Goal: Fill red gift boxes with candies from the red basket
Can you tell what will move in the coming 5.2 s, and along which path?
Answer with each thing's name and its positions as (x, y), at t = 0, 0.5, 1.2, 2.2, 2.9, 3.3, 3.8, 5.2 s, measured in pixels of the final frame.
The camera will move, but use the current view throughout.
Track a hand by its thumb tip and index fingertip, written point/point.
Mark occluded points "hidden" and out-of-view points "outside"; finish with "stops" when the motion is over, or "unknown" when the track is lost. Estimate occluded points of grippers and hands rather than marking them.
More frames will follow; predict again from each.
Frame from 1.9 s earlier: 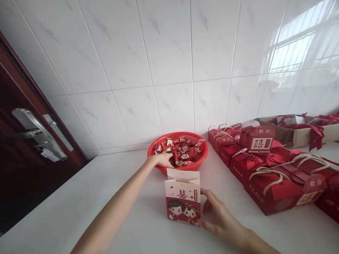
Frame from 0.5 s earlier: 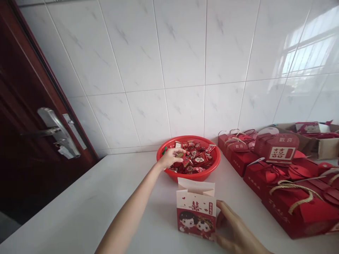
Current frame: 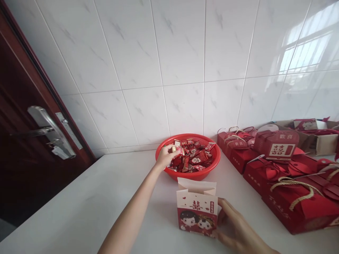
handful of candies with red and gold packet: (176, 149) (184, 157) (191, 155) (190, 147) (188, 144) (186, 145) (188, 147) (173, 138)
left hand: (180, 151)/(180, 149) (190, 167)/(190, 153) (187, 161)/(194, 154) (193, 150)/(193, 141) (188, 145)/(186, 140) (185, 146)/(182, 135) (188, 149)/(193, 147) (174, 141)/(174, 134)
right hand: (212, 229)/(206, 203) (213, 222)/(208, 200) (223, 209)/(217, 188) (193, 143)/(197, 147) (201, 147)/(200, 146) (197, 148)/(198, 152) (198, 148)/(198, 149) (193, 168)/(189, 162)

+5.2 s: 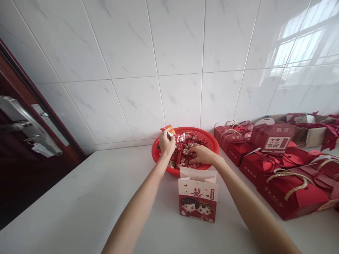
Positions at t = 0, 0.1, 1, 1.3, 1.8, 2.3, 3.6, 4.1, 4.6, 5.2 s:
cream and red gift box with cartoon couple: (198, 197) (198, 197) (198, 197) (198, 197) (198, 197) (198, 197) (198, 197) (198, 197) (198, 197) (191, 189)
handful of candies with red and gold packet: (170, 133) (170, 134) (179, 135) (186, 138) (182, 136) (184, 135) (175, 137) (179, 134) (184, 160) (181, 153)
left hand: (171, 136)/(171, 129) (171, 136)/(171, 129) (180, 138)/(181, 131) (188, 142)/(189, 137) (186, 140)/(183, 133) (189, 142)/(186, 131) (176, 146)/(181, 135) (183, 146)/(184, 135) (191, 170)/(186, 175) (177, 159)/(180, 167)
right hand: (190, 163)/(187, 157) (190, 164)/(188, 161) (194, 146)/(194, 143) (196, 143)/(196, 140) (194, 135)/(194, 133) (196, 136)/(193, 135) (195, 167)/(196, 172) (192, 155)/(191, 144) (203, 153)/(204, 150) (194, 161)/(191, 162)

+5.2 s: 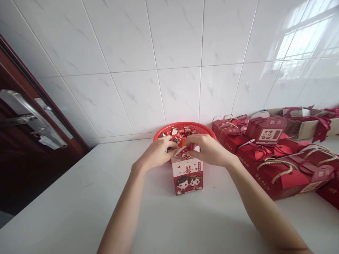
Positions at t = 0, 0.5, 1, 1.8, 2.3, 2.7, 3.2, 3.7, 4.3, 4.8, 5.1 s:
handful of candies with red and gold packet: (179, 143) (178, 143) (179, 142) (190, 138) (199, 128) (196, 140) (189, 158) hidden hidden hidden hidden
left hand: (175, 149)/(178, 156) (176, 148)/(176, 156) (182, 148)/(176, 157) (184, 144)/(187, 131) (184, 155)/(186, 158) (185, 166)/(186, 155) (185, 169)/(186, 153) (184, 163)/(187, 157) (178, 160)/(186, 157) (187, 163)/(184, 164) (187, 163)/(184, 163)
right hand: (191, 151)/(188, 151) (189, 152)/(188, 152) (197, 154)/(194, 154) (190, 134)/(191, 130) (205, 128)/(204, 119) (200, 138)/(199, 137) (195, 157)/(185, 160) (193, 148)/(188, 149) (196, 157)/(189, 153) (196, 161)/(200, 162) (194, 155)/(196, 160)

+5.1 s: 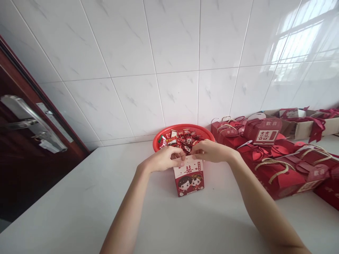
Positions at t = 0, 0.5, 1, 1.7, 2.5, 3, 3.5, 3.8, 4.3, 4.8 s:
cream and red gift box with cartoon couple: (189, 176) (189, 175) (188, 174) (188, 174) (188, 174) (188, 174) (188, 174) (188, 174) (188, 177) (325, 229)
left hand: (186, 165)/(183, 165) (185, 162)/(184, 163) (181, 163)/(184, 163) (180, 163)/(184, 162) (179, 163)/(184, 162) (181, 164)/(184, 162) (180, 162)/(183, 159) (180, 162)/(182, 157) (181, 163)/(182, 158) (193, 177)/(197, 182)
right hand: (193, 156)/(195, 162) (192, 156)/(194, 161) (192, 157)/(197, 161) (195, 158)/(196, 161) (203, 163)/(196, 162) (198, 161)/(199, 162) (195, 162)/(202, 163) (195, 162)/(202, 164) (197, 163)/(202, 169) outside

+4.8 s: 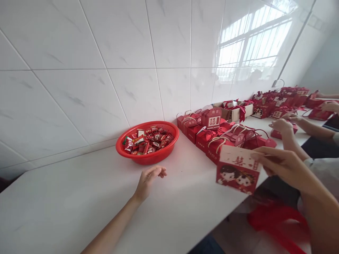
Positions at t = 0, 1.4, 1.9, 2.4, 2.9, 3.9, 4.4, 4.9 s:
cream and red gift box with cartoon couple: (238, 170) hidden hidden hidden (248, 154) hidden hidden hidden
red gift box with calligraphy and blossoms: hidden hidden hidden (73, 204) (162, 177) (156, 178) stops

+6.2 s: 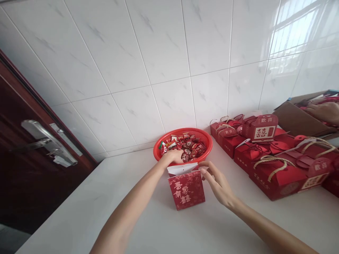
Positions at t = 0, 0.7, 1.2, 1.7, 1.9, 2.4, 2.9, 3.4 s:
handful of red wrapped candies: hidden (184, 156) (186, 155) (181, 145) (178, 143) (174, 149) (176, 143) (178, 145)
left hand: (184, 167)/(184, 158) (183, 162)/(184, 157) (184, 164)/(191, 155) (190, 151)/(185, 135) (188, 147)/(182, 133) (177, 141)/(177, 136) (181, 145)/(176, 134) (184, 144)/(182, 138)
right hand: (202, 168)/(197, 168) (202, 169)/(197, 169) (201, 169)/(197, 170) (204, 162)/(201, 163) (195, 144)/(195, 145) (185, 140)/(186, 139) (182, 144)/(186, 140) (183, 144)/(185, 142)

